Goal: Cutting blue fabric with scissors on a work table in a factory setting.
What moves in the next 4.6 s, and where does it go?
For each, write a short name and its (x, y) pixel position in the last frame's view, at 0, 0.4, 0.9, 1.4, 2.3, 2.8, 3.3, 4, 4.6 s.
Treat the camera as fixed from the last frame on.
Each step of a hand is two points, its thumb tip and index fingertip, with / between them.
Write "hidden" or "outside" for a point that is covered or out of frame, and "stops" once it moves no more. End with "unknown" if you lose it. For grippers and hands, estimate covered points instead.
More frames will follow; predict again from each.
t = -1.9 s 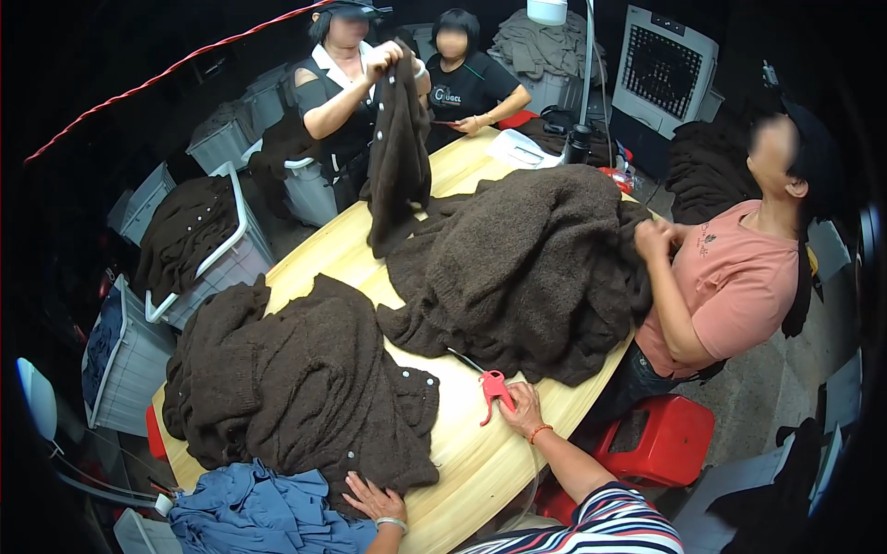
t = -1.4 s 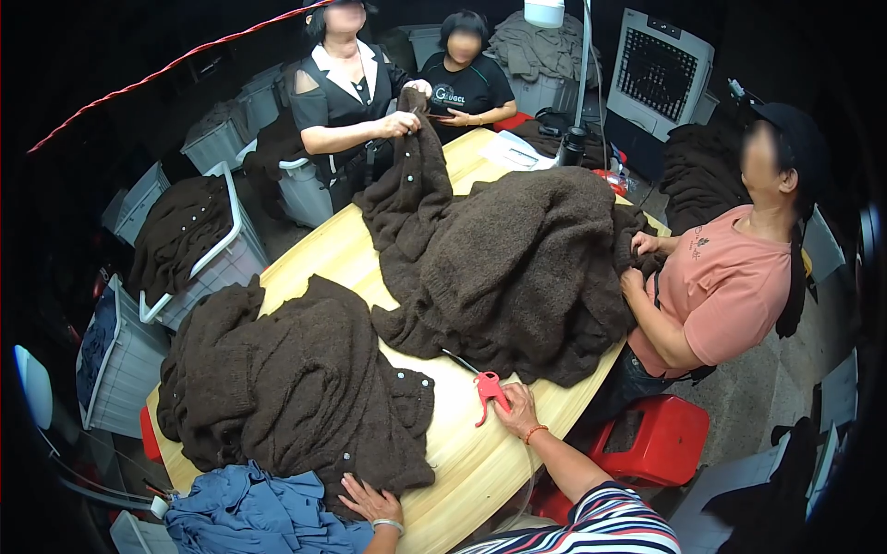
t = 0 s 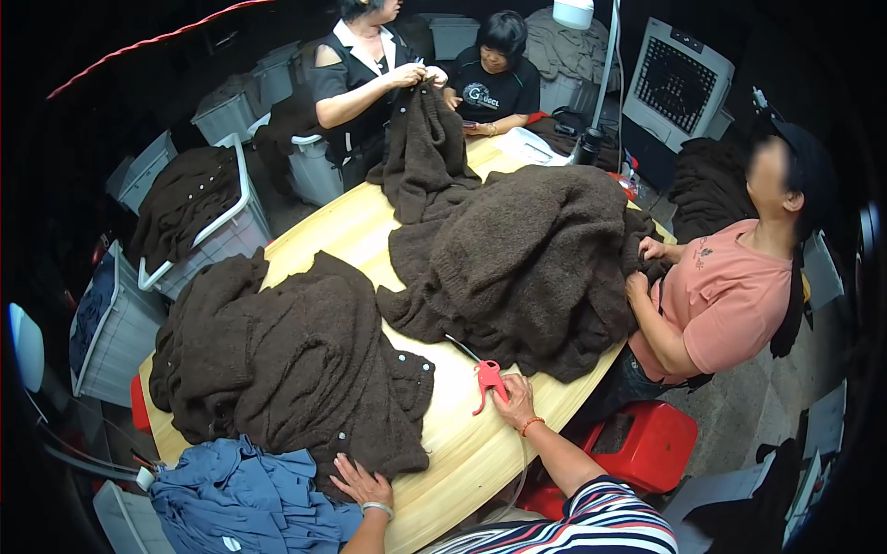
red air blow gun: (488, 375) (501, 370) (510, 343) hidden hidden hidden (496, 324) (477, 360) (473, 354)
left hand: (375, 476)/(353, 462) (388, 462)/(363, 445) (401, 445)/(373, 429) (396, 430)/(365, 416) unknown
right hand: (493, 392)/(499, 385) (504, 381)/(507, 374) (504, 358)/(507, 350) (404, 384)/(406, 378) (401, 388)/(402, 388) (404, 387)/(404, 388) (495, 339)/(492, 337) (479, 373)/(483, 369) (469, 353)/(470, 347)

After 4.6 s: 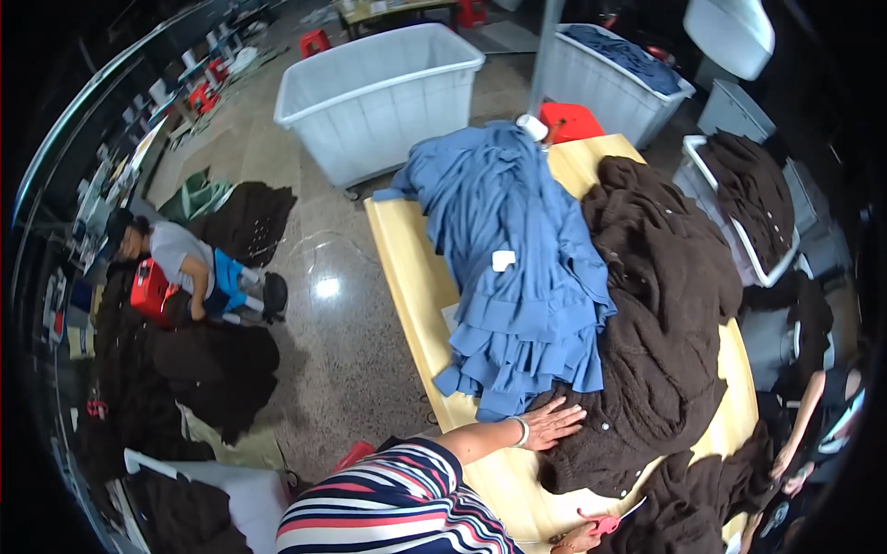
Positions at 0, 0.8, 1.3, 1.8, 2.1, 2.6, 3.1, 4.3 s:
left hand: (556, 446)/(581, 425) (544, 429)/(571, 412) (545, 423)/(571, 408) (544, 423)/(570, 408) (544, 424)/(569, 408) (542, 426)/(569, 408) (554, 440)/(581, 424) (575, 451)/(600, 431)
right hand: (608, 522)/(610, 522) (589, 518)/(587, 522) (587, 517)/(585, 519) (586, 515)/(584, 518) (587, 518)/(585, 520) (587, 517)/(584, 521) (590, 528)/(586, 532) (600, 530)/(603, 538)

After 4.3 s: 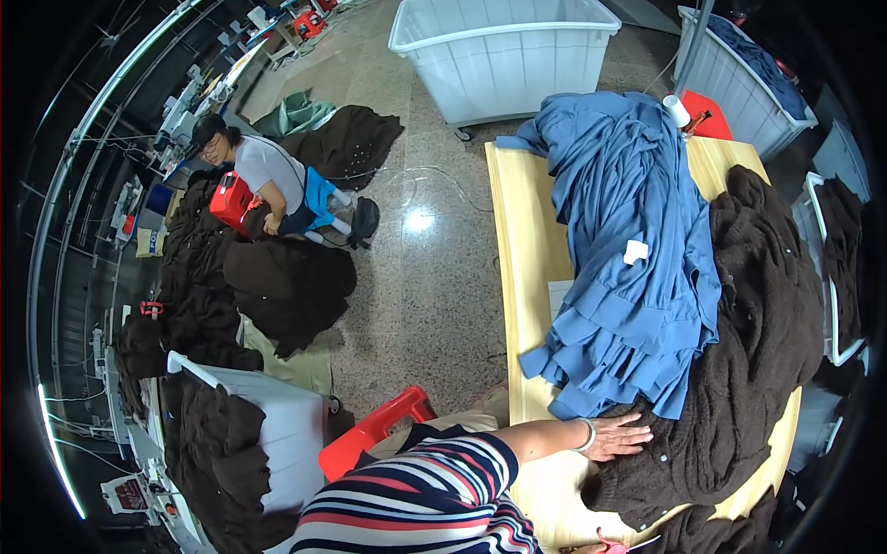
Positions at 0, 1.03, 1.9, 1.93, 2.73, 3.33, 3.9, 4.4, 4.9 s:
red air blow gun: (613, 546) (591, 550) (600, 546) (600, 547) (650, 521) (629, 510) (631, 510) (633, 513) (633, 520)
pile of brown knit cardigans: (748, 339) (723, 396) (734, 405) (733, 408) (737, 426) (735, 385) stops
left hand: (613, 460)/(643, 447) (589, 473)/(611, 462) (659, 452)/(684, 442) (656, 454)/(686, 440) (626, 490)/(647, 488) (653, 456)/(683, 467) unknown
right hand: (603, 544)/(601, 553) (583, 546)/(583, 545) (591, 544)/(586, 538) (592, 544)/(587, 537) (641, 522)/(651, 522) (624, 505)/(619, 503) (626, 505)/(620, 504) (627, 506)/(623, 506) (626, 510)/(621, 514)

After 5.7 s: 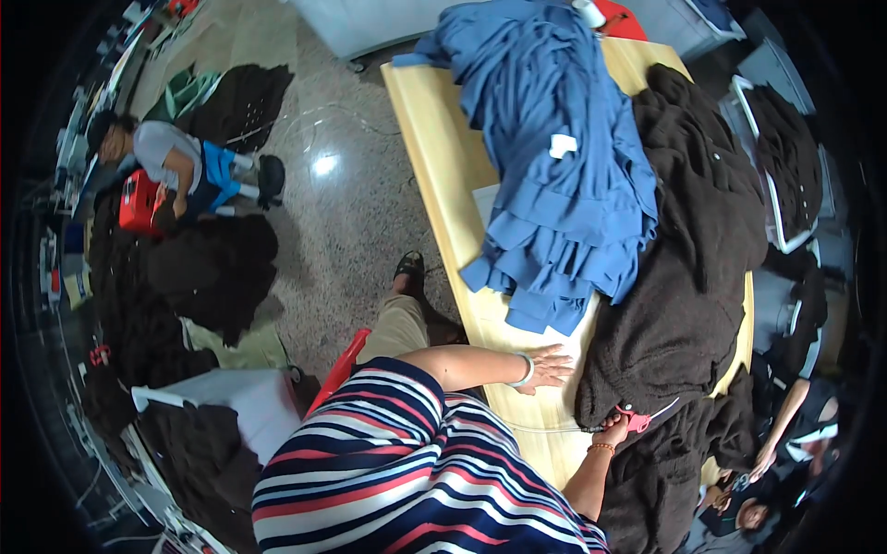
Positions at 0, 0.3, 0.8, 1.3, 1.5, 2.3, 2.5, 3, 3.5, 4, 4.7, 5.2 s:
red air blow gun: (635, 421) (644, 421) (642, 419) (637, 421) (636, 407) (628, 416) (626, 427) (627, 379) (594, 272) (655, 250) (666, 190) (772, 326)
pile of brown knit cardigans: (693, 256) (693, 256) (693, 256) (693, 256) (693, 256) (693, 256) (693, 256) (693, 256) (693, 256) (674, 238) (677, 253) (720, 295)
pile of blue garments: (554, 152) (554, 152) (554, 152) (554, 152) (554, 152) (554, 152) (554, 152) (529, 153) (520, 149) (526, 165) stops
left hand: (532, 395)/(563, 384) (522, 394)/(554, 379) (523, 395)/(557, 378) (511, 392)/(550, 375) (513, 390)/(553, 374) (498, 386)/(537, 370) (500, 379)/(535, 367) (620, 198)/(616, 178) (579, 220)/(574, 203) (687, 108)/(686, 79) (685, 150)/(681, 176) (797, 288)/(804, 289)
right hand: (625, 410)/(620, 416) (629, 412)/(625, 415) (632, 407)/(626, 414) (626, 402)/(620, 404) (628, 374)/(623, 376) (619, 410)/(616, 412) (616, 421)/(615, 421) (613, 372)/(624, 355) (589, 269)/(580, 268) (647, 244)/(659, 242) (660, 186)/(669, 195) (754, 318)/(763, 308)

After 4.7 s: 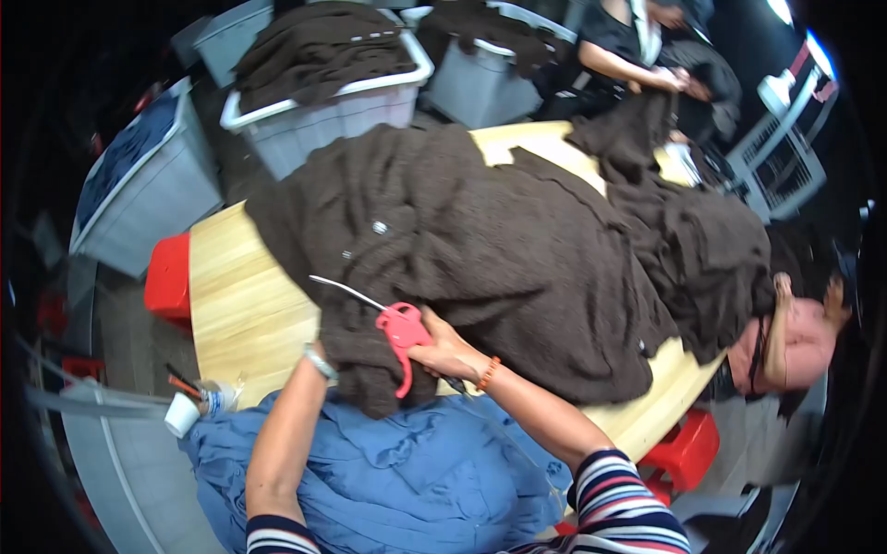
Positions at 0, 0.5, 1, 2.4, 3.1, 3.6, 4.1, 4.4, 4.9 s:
red air blow gun: (402, 327) (620, 201) (675, 362) (602, 222) (570, 242) (621, 242) (662, 237) (604, 253) (587, 263)
pile of brown knit cardigans: (457, 263) (661, 239) (555, 254) (567, 270) (529, 292) (495, 299) (527, 288) (529, 280) (517, 268)
left hand: (338, 286)/(372, 284) (600, 169)/(581, 126) (614, 357)/(606, 332) (520, 271)/(486, 240) (467, 284)/(461, 278) (438, 284)/(449, 280) (499, 288)/(474, 252) (534, 290)/(513, 249) (387, 198)/(336, 213)
right hand: (402, 347)/(404, 313) (616, 252)/(595, 218) (667, 363)/(664, 362) (607, 237)/(601, 230) (569, 250)/(560, 246) (621, 251)/(614, 245) (661, 251)/(651, 234) (620, 266)/(607, 237) (587, 272)/(583, 257)

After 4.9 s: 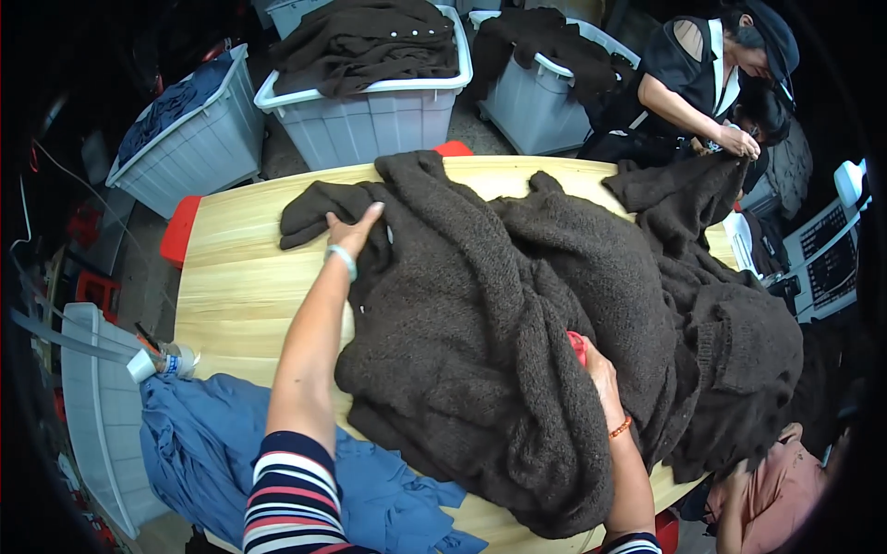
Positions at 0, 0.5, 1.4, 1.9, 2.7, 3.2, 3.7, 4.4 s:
red air blow gun: (577, 346) (572, 338) (675, 477) (632, 489) (650, 524) (593, 543) outside (380, 507)
pile of brown knit cardigans: (499, 325) (505, 323) (538, 338) (512, 326) (540, 333) (545, 322) stops
pile of blue garments: (263, 464) (263, 464) (263, 464) (263, 464) (263, 464) (303, 478) (290, 473) (256, 473)
left hand: (386, 212)/(338, 214) (347, 130)/(354, 137) (603, 437)/(632, 371) (571, 347)/(589, 296) (596, 439)/(605, 402) (292, 536)/(256, 502) (290, 519)/(293, 497) (331, 553)/(323, 526)
right hand: (572, 357)/(576, 337) (561, 347)/(564, 332) (671, 484)/(670, 468) (631, 496)/(634, 487) (634, 529)/(629, 535) (575, 548)/(568, 551) outside (372, 520)/(391, 523)

